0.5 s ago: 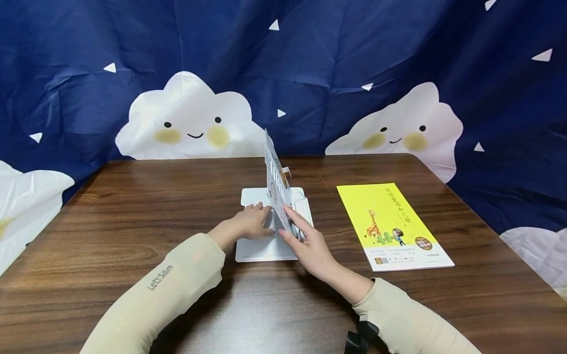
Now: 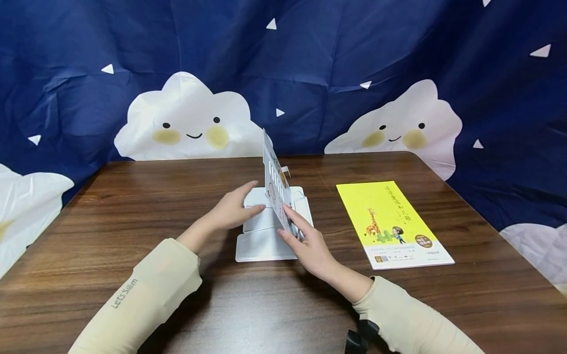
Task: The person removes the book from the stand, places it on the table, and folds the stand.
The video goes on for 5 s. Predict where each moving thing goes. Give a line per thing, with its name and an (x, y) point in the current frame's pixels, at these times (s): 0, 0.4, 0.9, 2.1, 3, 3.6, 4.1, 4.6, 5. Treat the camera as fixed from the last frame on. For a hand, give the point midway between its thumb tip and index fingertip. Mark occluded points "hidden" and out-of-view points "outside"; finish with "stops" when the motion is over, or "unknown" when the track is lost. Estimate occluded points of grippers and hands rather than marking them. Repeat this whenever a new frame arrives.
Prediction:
white folding book stand with space cartoons: (276, 204) (276, 204) (275, 203) (263, 207) (258, 214) (258, 218) stops
left hand: (268, 192) (263, 163) (270, 167) (234, 192) (220, 212) (218, 221) (216, 226) stops
right hand: (288, 218) (287, 218) (286, 218) (274, 234) (268, 241) (268, 244) (267, 247) (265, 249) (276, 223)

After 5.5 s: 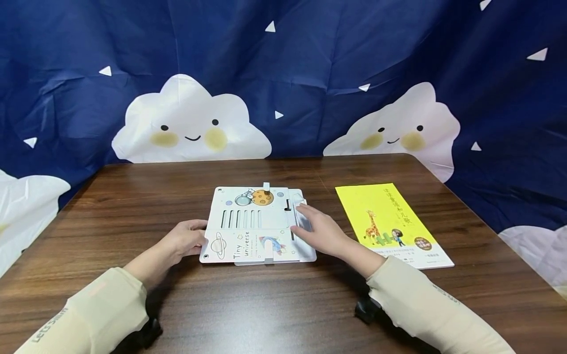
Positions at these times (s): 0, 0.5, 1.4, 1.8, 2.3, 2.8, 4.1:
right hand: (300, 216) (298, 227) (291, 234) (289, 231) (277, 250) (276, 248) (272, 179)

